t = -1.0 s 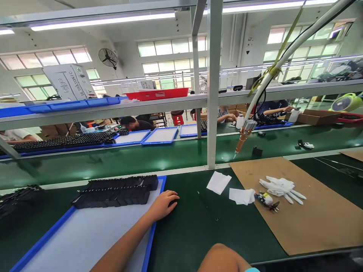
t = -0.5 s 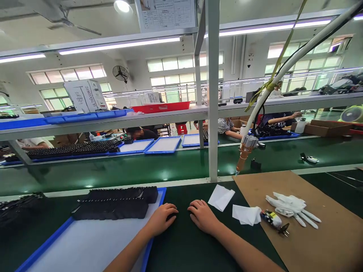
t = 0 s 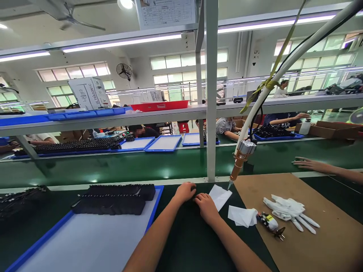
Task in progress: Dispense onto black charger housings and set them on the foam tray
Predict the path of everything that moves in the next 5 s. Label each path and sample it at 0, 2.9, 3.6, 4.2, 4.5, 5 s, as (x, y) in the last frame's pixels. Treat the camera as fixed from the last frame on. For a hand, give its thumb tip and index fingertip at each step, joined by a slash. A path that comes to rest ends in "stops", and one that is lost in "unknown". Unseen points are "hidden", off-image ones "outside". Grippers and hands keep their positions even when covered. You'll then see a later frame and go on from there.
black charger housing: (248, 168) (248, 168) (248, 168) (193, 164) (198, 159) (193, 180)
left hand: (194, 191)/(195, 188) (185, 179)/(185, 180) (187, 181)/(186, 178) (195, 172)/(188, 164) (196, 166)/(192, 163) (162, 186)/(177, 182)
right hand: (200, 203)/(192, 202) (188, 208)/(187, 203) (190, 212)/(189, 206) stops

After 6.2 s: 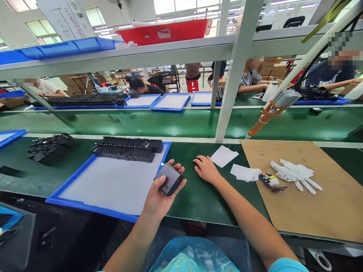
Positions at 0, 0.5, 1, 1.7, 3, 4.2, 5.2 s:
black charger housing: (169, 179) (170, 179) (183, 184) (182, 184) (184, 186) (186, 183) (186, 178)
gold glue dispenser with hose: (271, 112) (271, 112) (271, 112) (266, 114) (241, 142) (237, 141) (248, 135)
left hand: (165, 174)/(170, 162) (170, 178)/(171, 166) (190, 188)/(188, 172) (189, 188)/(189, 175) (192, 190)/(189, 182) (194, 188)/(191, 176) (189, 183)/(190, 177)
right hand: (196, 166)/(193, 162) (197, 165)/(193, 161) (229, 144)/(228, 139) (246, 132)/(253, 126) (233, 159)/(213, 156) (227, 161)/(207, 147) (241, 149)/(227, 140)

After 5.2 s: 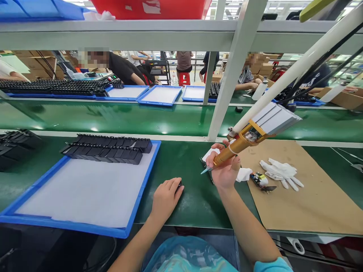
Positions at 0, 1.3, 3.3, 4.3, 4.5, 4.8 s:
black charger housing: (179, 186) (124, 173) (143, 158) stops
black charger housing: hidden hidden (210, 122) (176, 203) (173, 204) (176, 200)
left hand: (181, 187)/(182, 180) (131, 173)/(125, 163) (202, 127)/(200, 120) (178, 195)/(182, 184) (180, 209)/(176, 183) (172, 200)/(173, 186)
right hand: (240, 154)/(224, 143) (231, 149)/(231, 145) (226, 149)/(226, 144) (220, 153)/(220, 148) (219, 158)/(221, 149) (220, 163)/(213, 150)

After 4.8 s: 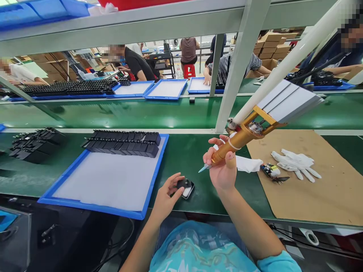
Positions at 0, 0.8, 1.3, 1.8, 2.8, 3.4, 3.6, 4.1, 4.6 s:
black charger housing: (185, 188) (187, 184) (186, 185) (190, 183) (189, 181) (184, 180) (184, 181) (188, 183) (181, 183)
gold glue dispenser with hose: (251, 129) (253, 137) (254, 137) (246, 136) (246, 135) (252, 125) (255, 126) (258, 127) (259, 123)
left hand: (182, 188)/(181, 176) (192, 187)/(187, 176) (191, 188)/(187, 176) (194, 186)/(190, 174) (192, 185)/(189, 174) (186, 178)/(189, 170) (189, 181)/(192, 176) (191, 182)/(191, 178) (177, 170)/(183, 169)
right hand: (228, 151)/(221, 139) (231, 160)/(216, 148) (232, 160)/(217, 146) (223, 162)/(209, 147) (231, 162)/(213, 147) (239, 144)/(227, 134) (242, 145)/(231, 135) (244, 145)/(234, 139) (242, 143)/(240, 137)

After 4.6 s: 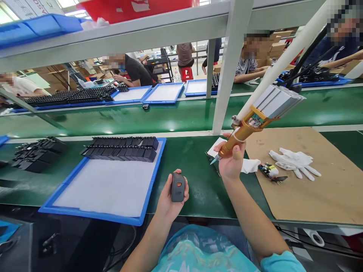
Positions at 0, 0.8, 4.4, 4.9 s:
black charger housing: (178, 187) (177, 193) (84, 155) (80, 164)
left hand: (173, 174)/(179, 172) (167, 182)/(176, 177) (97, 147)/(95, 145) (113, 150)/(117, 148)

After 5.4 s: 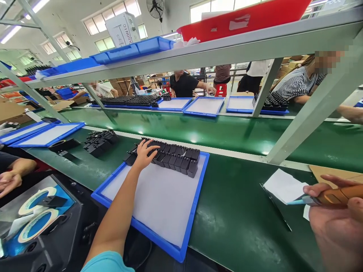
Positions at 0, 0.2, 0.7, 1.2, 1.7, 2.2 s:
gold glue dispenser with hose: hidden (345, 197) outside outside outside outside

